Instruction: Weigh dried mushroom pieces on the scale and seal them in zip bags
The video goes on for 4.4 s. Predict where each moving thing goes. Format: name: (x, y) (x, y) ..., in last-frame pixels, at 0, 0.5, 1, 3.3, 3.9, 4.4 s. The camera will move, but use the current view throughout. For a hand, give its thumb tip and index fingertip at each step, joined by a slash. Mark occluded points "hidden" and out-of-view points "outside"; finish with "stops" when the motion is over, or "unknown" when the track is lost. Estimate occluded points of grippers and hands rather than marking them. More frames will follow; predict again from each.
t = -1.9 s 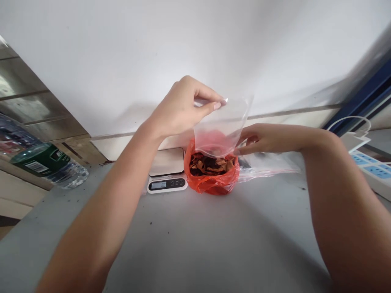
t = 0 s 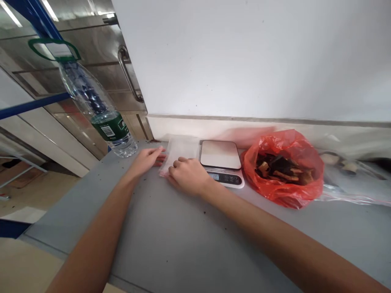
clear zip bag with pale and dark pieces: (345, 173) (345, 173) (345, 173) (313, 129) (245, 143) (243, 149)
left hand: (169, 149)/(167, 154) (177, 151)/(186, 150) (186, 156)/(192, 151) (319, 124)/(288, 131) (235, 128)/(226, 123) (281, 162)/(262, 169)
right hand: (166, 173)/(173, 176) (181, 179)/(179, 181) (183, 191)/(179, 185) unknown

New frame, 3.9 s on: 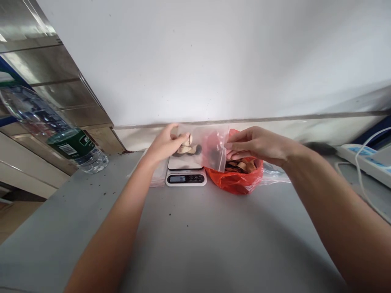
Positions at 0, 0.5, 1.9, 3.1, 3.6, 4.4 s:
clear zip bag with pale and dark pieces: (200, 146) (198, 153) (197, 153) (219, 124) (229, 133) (229, 135)
left hand: (189, 135)/(184, 131) (220, 161)/(210, 168) (192, 152)/(188, 161) (196, 125)/(194, 128) (207, 124)/(200, 123) (211, 116)/(212, 123)
right hand: (218, 153)/(233, 153) (210, 158)/(222, 160) (209, 150)/(229, 157) (231, 144)/(224, 109) (234, 150)/(223, 116) (256, 148)/(250, 144)

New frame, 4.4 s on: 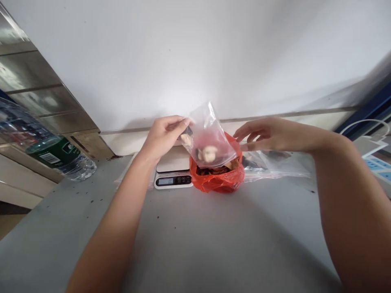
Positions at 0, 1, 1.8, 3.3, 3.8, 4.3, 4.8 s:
clear zip bag with pale and dark pieces: (208, 137) (203, 133) (119, 164) (131, 171) stops
clear zip bag with brown dried pieces: hidden hidden hidden hidden (282, 160) (276, 161) (284, 143)
left hand: (191, 119)/(194, 126) (189, 111)/(188, 120) (112, 154)/(120, 168) (203, 150)/(203, 162) (200, 142)/(200, 152) (222, 166)/(224, 170) (221, 159)/(222, 167)
right hand: (235, 148)/(232, 144) (228, 134)/(234, 138) (138, 153)/(134, 157) (218, 167)/(223, 169) (247, 142)/(251, 145) (255, 160)/(249, 142) (265, 138)/(272, 132)

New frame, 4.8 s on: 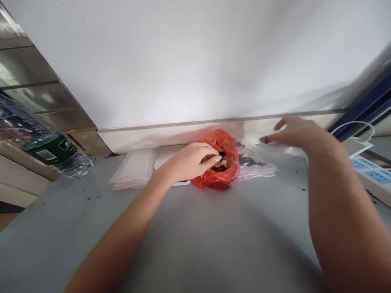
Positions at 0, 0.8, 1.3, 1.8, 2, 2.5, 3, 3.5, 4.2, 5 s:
clear zip bag with brown dried pieces: (278, 142) (183, 146) (174, 158) (174, 158) (174, 152) (178, 139) (199, 137) (219, 134) (217, 130) (197, 126)
left hand: (217, 157)/(217, 166) (172, 125)/(165, 135) (193, 148)/(186, 156) (178, 155)/(173, 166) (168, 146)/(166, 155) (165, 121)/(168, 119) (184, 128)/(184, 130) (214, 118)/(217, 124) (214, 112)/(219, 106) (186, 124)/(176, 119)
right hand: (260, 138)/(266, 133) (194, 135)/(206, 143) (185, 154)/(201, 155) (179, 155)/(199, 155) (187, 151)/(203, 148) (183, 159)/(178, 126) (231, 153)/(227, 157) (233, 155)/(233, 152) (229, 139)/(231, 144) (218, 134)/(231, 135)

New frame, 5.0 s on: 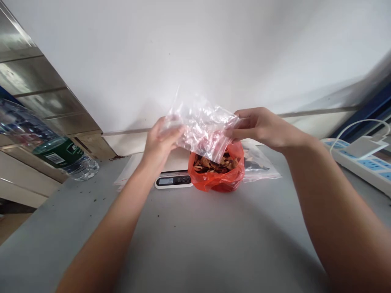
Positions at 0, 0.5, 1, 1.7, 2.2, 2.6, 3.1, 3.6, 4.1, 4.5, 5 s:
clear zip bag with brown dried pieces: (200, 129) (171, 154) (131, 170) (137, 172) (136, 172) (136, 172) (136, 172) (136, 172) (136, 172) (136, 172) hidden
clear zip bag with tan and black pieces: hidden hidden hidden hidden hidden (256, 165) (262, 163) (271, 149) (272, 160) (250, 136) (190, 144)
left hand: (189, 127)/(179, 121) (152, 137)/(152, 150) (104, 150)/(122, 166) (136, 168)/(142, 165) (152, 156)/(158, 158) (221, 167)/(225, 173) (213, 158)/(219, 149) (205, 144)/(214, 143) (206, 146)/(212, 151) (204, 128)/(205, 120) (178, 123)/(170, 122)
right hand: (221, 136)/(235, 136) (185, 147)/(196, 149) (127, 164)/(130, 170) (141, 197)/(138, 196) (191, 164)/(197, 170) unknown

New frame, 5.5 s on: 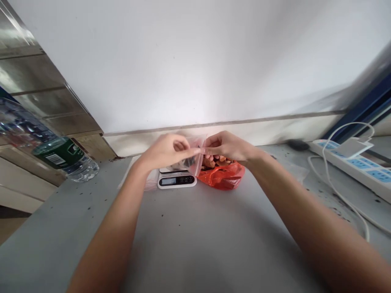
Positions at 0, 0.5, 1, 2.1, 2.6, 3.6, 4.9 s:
clear zip bag with tan and black pieces: (182, 159) (179, 159) (179, 161) (200, 126) (215, 135) (244, 115) (127, 171)
left hand: (198, 150)/(188, 155) (193, 155)/(188, 162) (190, 156)/(186, 165) (179, 122)/(182, 126) (197, 123)/(193, 126) (217, 90)/(218, 99) (115, 157)/(126, 163)
right hand: (195, 158)/(208, 158) (186, 156)/(199, 158) (183, 152)/(197, 157) (196, 149)/(193, 104) (244, 145)/(236, 142) (230, 148)/(226, 145) (135, 166)/(139, 170)

